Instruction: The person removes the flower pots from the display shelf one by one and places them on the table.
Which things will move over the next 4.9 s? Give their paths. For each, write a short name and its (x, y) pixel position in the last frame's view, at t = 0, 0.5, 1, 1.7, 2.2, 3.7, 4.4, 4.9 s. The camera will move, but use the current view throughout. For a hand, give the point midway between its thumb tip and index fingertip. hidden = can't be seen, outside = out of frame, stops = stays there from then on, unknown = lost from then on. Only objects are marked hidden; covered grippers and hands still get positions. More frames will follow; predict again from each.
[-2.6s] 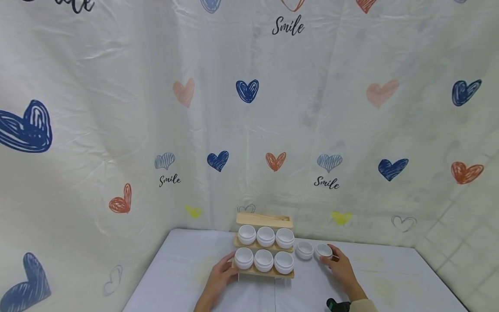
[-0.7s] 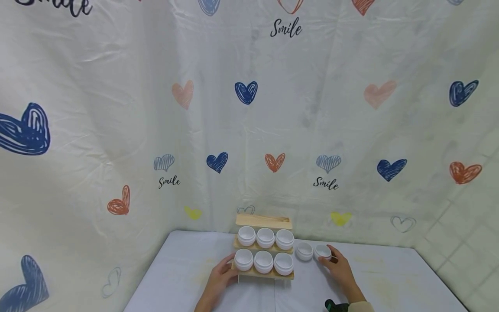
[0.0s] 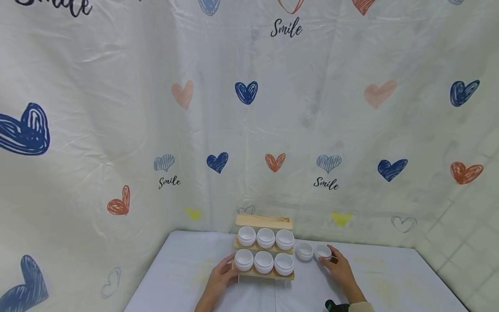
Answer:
right hand: (331, 252) (332, 252) (333, 252) (341, 252) (341, 252) (294, 236) stops

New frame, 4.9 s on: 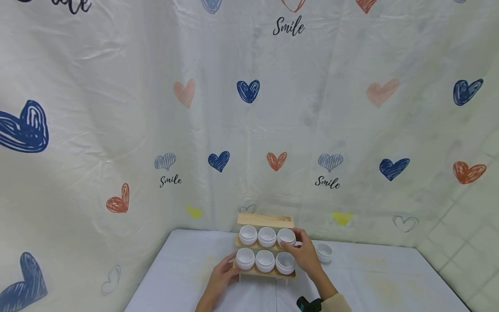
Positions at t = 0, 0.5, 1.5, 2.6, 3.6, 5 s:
small white flower pot: (286, 237) (287, 238) (287, 239) (290, 242) (295, 245) (303, 250)
right hand: (293, 237) (293, 237) (294, 238) (297, 240) (302, 244) (309, 248)

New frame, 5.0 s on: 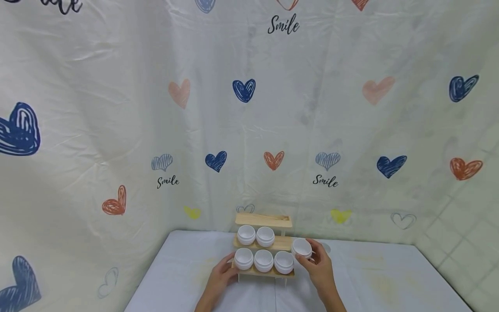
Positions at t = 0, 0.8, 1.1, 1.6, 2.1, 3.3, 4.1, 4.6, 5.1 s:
small white flower pot: (302, 249) (306, 253) (305, 255) (307, 258) (309, 260) (310, 265) stops
right hand: (307, 247) (312, 252) (312, 254) (313, 257) (316, 258) (317, 265) stops

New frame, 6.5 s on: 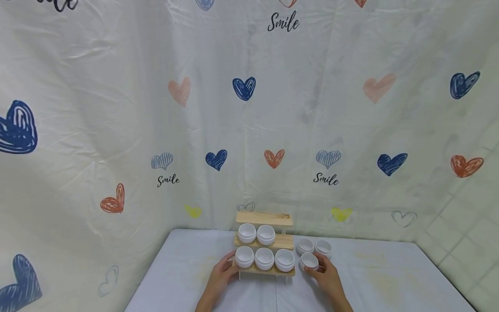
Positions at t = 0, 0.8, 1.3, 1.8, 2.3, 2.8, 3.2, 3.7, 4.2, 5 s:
right hand: (316, 262) (316, 262) (326, 258) (294, 234) (277, 231) (274, 233) stops

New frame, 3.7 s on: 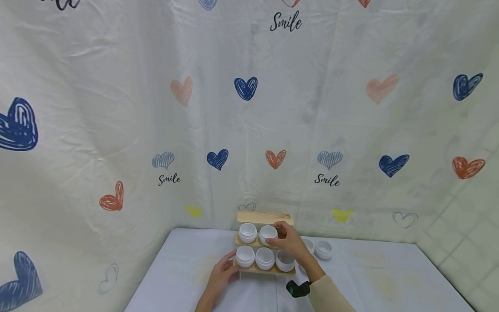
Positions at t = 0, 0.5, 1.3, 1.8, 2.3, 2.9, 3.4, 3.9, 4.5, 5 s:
small white flower pot: (268, 235) (269, 235) (269, 235) (271, 235) (274, 234) (277, 234) (278, 234) (281, 235) (286, 236) (290, 240)
right hand: (275, 235) (276, 236) (275, 236) (277, 234) (280, 233) (284, 232) (284, 232) (287, 234) (293, 237) (297, 239)

